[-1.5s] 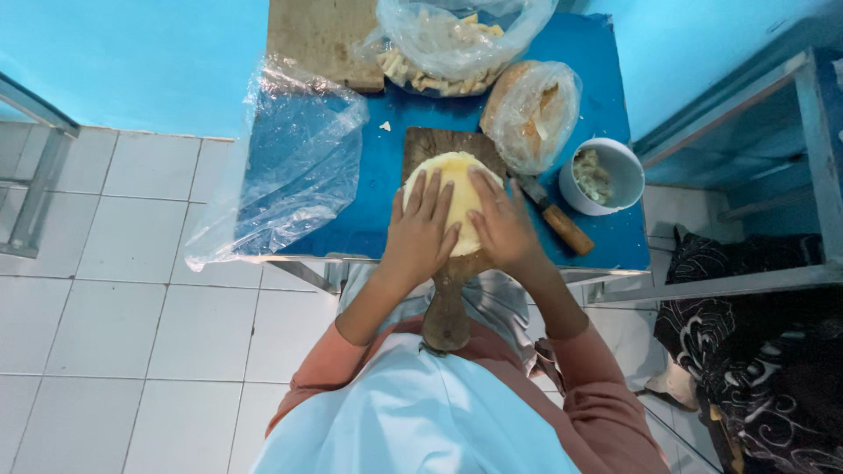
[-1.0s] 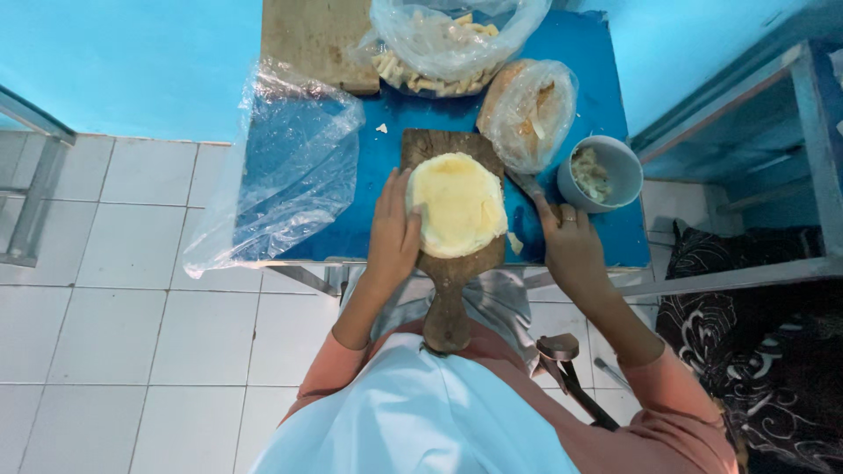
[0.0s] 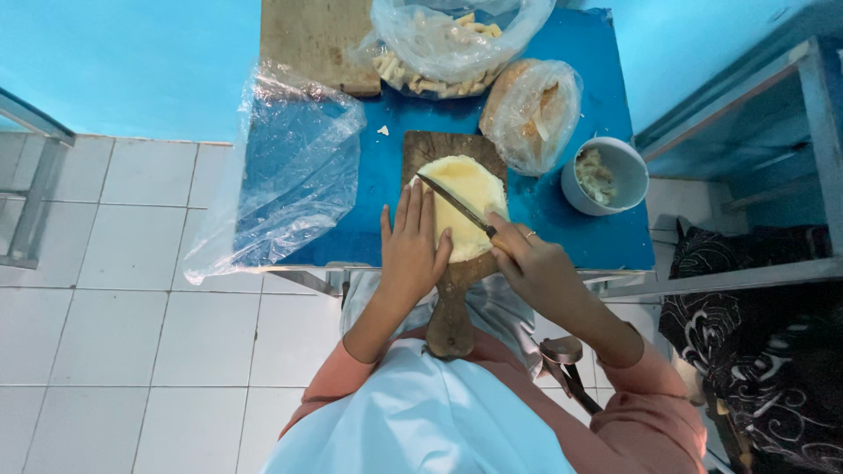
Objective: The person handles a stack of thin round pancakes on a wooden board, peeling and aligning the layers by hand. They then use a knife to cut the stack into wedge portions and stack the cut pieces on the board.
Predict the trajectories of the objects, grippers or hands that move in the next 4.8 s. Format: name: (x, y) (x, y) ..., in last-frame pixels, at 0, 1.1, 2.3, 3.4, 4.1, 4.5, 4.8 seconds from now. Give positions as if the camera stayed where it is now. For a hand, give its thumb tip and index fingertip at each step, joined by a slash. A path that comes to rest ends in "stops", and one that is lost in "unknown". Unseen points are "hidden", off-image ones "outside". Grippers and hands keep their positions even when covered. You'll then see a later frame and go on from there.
left hand: (447, 232)/(425, 190) (449, 232)/(427, 190) (488, 273)/(486, 222) (488, 272)/(488, 220) (423, 231)/(422, 207) (427, 220)/(420, 186) (436, 221)/(426, 182)
right hand: (496, 251)/(490, 212) (491, 244)/(502, 200) (608, 217)/(613, 212) (636, 219)/(646, 199) (515, 251)/(529, 221) (502, 254)/(506, 210) (499, 249)/(491, 211)

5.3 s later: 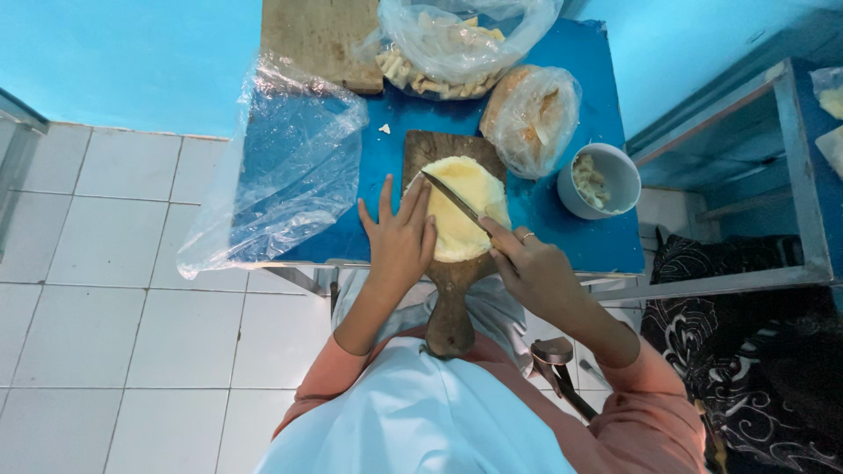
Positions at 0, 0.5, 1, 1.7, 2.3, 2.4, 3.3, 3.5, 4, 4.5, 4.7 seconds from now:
wooden-handled knife: (477, 220) (473, 215) (466, 207) (480, 215) (472, 213) (464, 205) (465, 213) (465, 215) (472, 220) (471, 206) (470, 204)
left hand: (430, 220)/(425, 186) (430, 221)/(428, 190) (430, 223)/(428, 193) (426, 223)/(424, 193) (427, 222)/(426, 193) (427, 224)/(426, 194) (421, 223)/(421, 194) (422, 225)/(422, 194) (419, 224)/(420, 196) (436, 215)/(446, 173) (435, 218)/(450, 183)
right hand: (495, 253)/(484, 217) (494, 250)/(480, 213) (485, 240)/(468, 204) (502, 254)/(486, 217) (492, 244)/(474, 208) (483, 237)/(465, 201) (486, 249)/(469, 209) (489, 251)/(470, 210) (493, 257)/(475, 215) (502, 244)/(477, 205) (503, 242)/(478, 202)

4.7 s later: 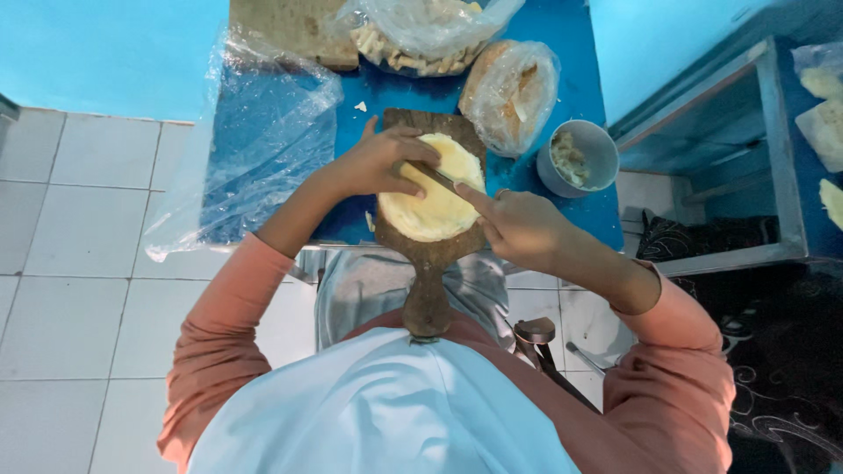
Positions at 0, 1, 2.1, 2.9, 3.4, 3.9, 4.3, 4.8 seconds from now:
wooden-handled knife: (452, 186) (454, 194) (460, 202) (465, 215) (468, 219) (467, 226) (470, 233) (471, 235)
right hand: (485, 224)/(460, 183) (497, 236)/(467, 196) (498, 247)/(471, 202) (502, 260)/(475, 216) (504, 265)/(478, 219) (499, 273)/(479, 226) (502, 284)/(482, 235) (500, 285)/(482, 241)

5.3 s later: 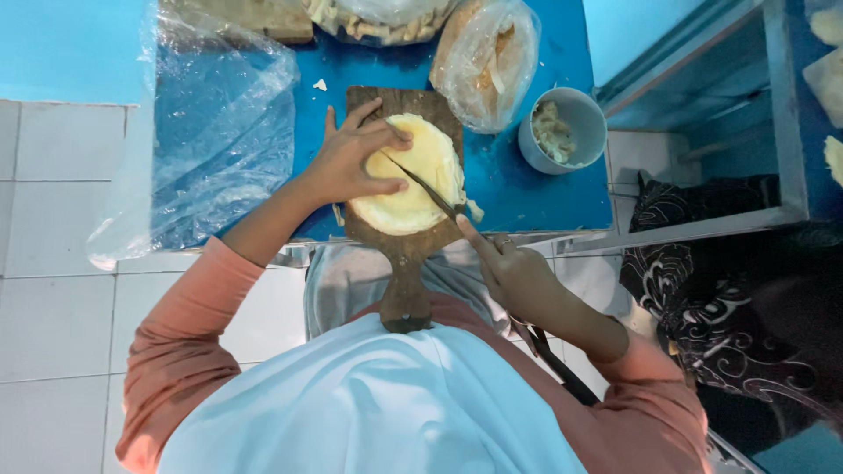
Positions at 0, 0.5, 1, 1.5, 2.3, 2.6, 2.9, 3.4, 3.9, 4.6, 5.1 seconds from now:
wooden-handled knife: (456, 216) (475, 235) (471, 241) (474, 231) (492, 258) (491, 236) (473, 229) (461, 224) (470, 233) (475, 242) (480, 252)
left hand: (400, 191)/(404, 151) (400, 191)/(401, 151) (400, 193)/(400, 155) (429, 219)/(452, 156) (425, 222)/(447, 157) stops
right hand: (487, 267)/(469, 220) (512, 293)/(486, 234) (492, 296)/(483, 244) (512, 290)/(486, 231) (512, 313)/(501, 256) (519, 290)/(508, 234) (502, 273)/(486, 225) (492, 275)/(471, 221) (504, 301)/(483, 236) (508, 302)/(490, 248) (505, 303)/(489, 253)

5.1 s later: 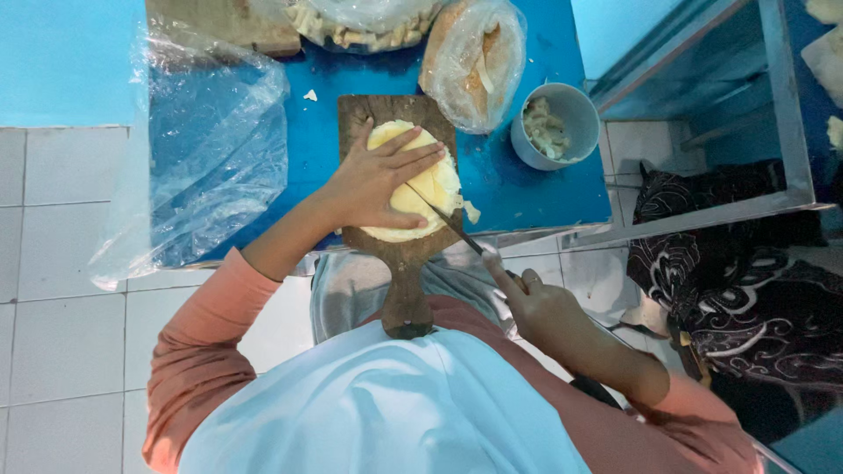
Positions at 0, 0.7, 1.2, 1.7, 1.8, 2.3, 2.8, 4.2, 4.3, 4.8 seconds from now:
wooden-handled knife: (481, 252) (495, 264) (487, 199) (431, 179) (431, 177) (429, 182) (427, 183) (501, 180) (497, 173) hidden
left hand: (423, 228)/(441, 154) (421, 227)/(441, 153) (376, 138)/(363, 74) (380, 169)/(358, 89) (381, 169)/(359, 85) (382, 172)/(361, 88) (382, 175)/(359, 92) (379, 173)/(355, 156) (380, 171)/(358, 151) (387, 170)/(373, 146)
right hand: (509, 302)/(489, 252) (519, 322)/(503, 269) (516, 245)/(496, 192) (459, 215)/(429, 169) (460, 215)/(430, 168) (458, 217)/(426, 174) (462, 220)/(429, 177) (509, 215)/(512, 161) (501, 214)/(499, 163) (407, 163)/(362, 119)

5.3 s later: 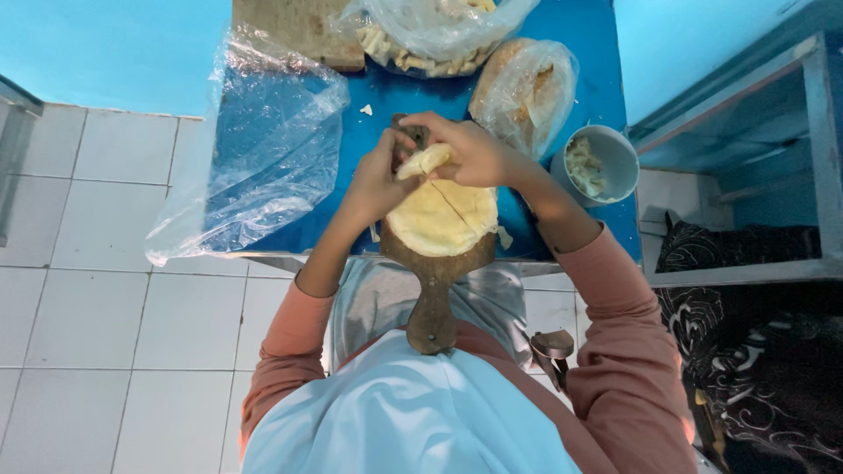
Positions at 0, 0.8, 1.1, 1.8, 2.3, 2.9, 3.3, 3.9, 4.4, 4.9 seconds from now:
wooden-handled knife: hidden (538, 224) (538, 224) (530, 210) (540, 246) (511, 261) (508, 262) (528, 274) (554, 267) (476, 227)
left hand: (426, 177)/(409, 144) (419, 190)/(391, 120) (410, 211)/(391, 128) (461, 273)/(462, 214) (453, 265)/(459, 220) (444, 271)/(447, 229) (440, 272)/(445, 232) (439, 274)/(446, 236) (439, 269)/(438, 224) (423, 239)/(413, 200)
right hand: (430, 181)/(403, 121) (452, 194)/(433, 106) (452, 186)/(424, 102) (536, 245)/(539, 195) (563, 283)/(556, 243) (538, 327)/(535, 263) (540, 326)/(523, 266) (550, 341)/(539, 278) (600, 316)/(570, 264) (503, 260)/(489, 225)

